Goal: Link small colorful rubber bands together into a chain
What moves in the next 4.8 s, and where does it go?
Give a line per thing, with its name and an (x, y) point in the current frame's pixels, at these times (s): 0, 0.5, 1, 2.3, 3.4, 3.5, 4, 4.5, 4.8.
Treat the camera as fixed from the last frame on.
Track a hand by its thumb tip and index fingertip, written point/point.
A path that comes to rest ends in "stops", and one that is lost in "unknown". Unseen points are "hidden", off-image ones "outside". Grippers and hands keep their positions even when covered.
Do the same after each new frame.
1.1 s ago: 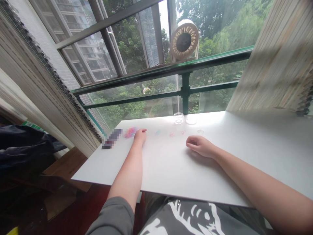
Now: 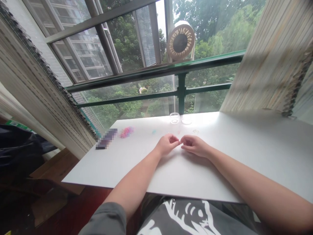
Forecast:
small light blue rubber band: (180, 142) (181, 143) (180, 144) (181, 144) (181, 144) (181, 145) (181, 145) (178, 145) (154, 133)
left hand: (180, 143)/(178, 142) (180, 144)/(179, 144) (180, 146)/(180, 146) (180, 146)/(179, 147) (181, 147)/(180, 146) (180, 146)/(180, 147) (180, 147)/(179, 147) (177, 145)/(176, 145) (153, 134)/(153, 134)

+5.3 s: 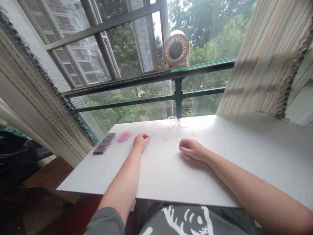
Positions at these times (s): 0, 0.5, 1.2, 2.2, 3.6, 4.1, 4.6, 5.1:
small pink rubber band: hidden hidden hidden hidden hidden (141, 137) (150, 133) (161, 138)
left hand: (149, 138)/(148, 138) (149, 139)/(149, 137) (149, 140)/(149, 137) (142, 139)/(137, 136) (140, 141)/(138, 136) (140, 140)/(141, 138) (150, 135)/(150, 133) (162, 139)/(160, 135)

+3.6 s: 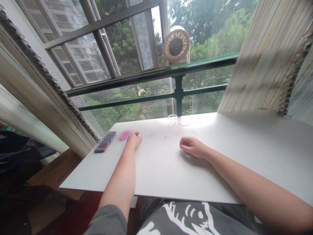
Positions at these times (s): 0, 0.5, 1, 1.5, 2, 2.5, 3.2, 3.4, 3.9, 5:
small pink rubber band: hidden (141, 135) (151, 132) (162, 136) (178, 143) stops
left hand: (141, 139)/(139, 134) (141, 138)/(141, 136) (151, 133)/(150, 131) (162, 137)/(161, 133) (177, 145)/(177, 141) (177, 147)/(178, 143) (177, 146)/(179, 143) (177, 146)/(178, 143) (177, 147)/(178, 145) (176, 146)/(177, 146)

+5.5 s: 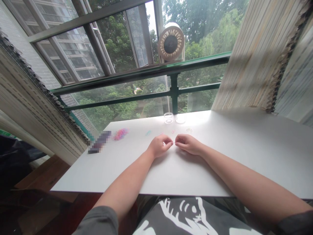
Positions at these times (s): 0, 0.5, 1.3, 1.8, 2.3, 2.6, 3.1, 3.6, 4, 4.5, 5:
small pink rubber band: (174, 142) (174, 142) (174, 143) (174, 142) (160, 136) stops
left hand: (172, 144)/(173, 145) (172, 143)/(173, 144) (172, 144)/(173, 144) (172, 144)/(173, 145) (159, 137)/(159, 137) (158, 138)/(159, 138) (160, 138)/(160, 137) (159, 140)/(159, 138) (158, 138)/(159, 138) stops

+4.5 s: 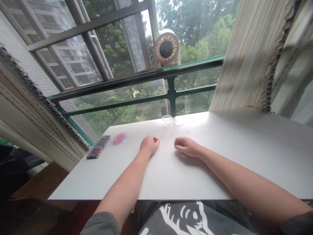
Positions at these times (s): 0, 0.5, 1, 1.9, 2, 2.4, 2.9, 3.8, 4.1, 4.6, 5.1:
left hand: (158, 142)/(158, 142) (156, 140)/(156, 141) (161, 140)/(161, 140) (162, 140)/(160, 138) (163, 140)/(160, 138) (163, 137)/(161, 139) (162, 138)/(160, 139) stops

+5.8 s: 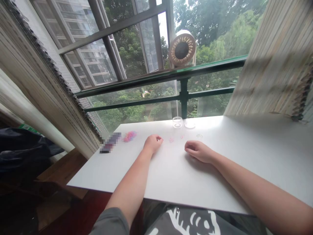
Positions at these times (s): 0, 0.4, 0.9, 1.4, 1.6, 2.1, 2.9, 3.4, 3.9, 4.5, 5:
left hand: (162, 140)/(161, 140) (149, 140)/(147, 141) (135, 141)/(135, 139) (138, 141)/(136, 138) (138, 141)/(135, 137) (127, 147)/(125, 144) (130, 143)/(123, 138) (130, 142)/(128, 138) (127, 138)/(124, 134) (128, 138)/(127, 136) (126, 138)/(127, 137)

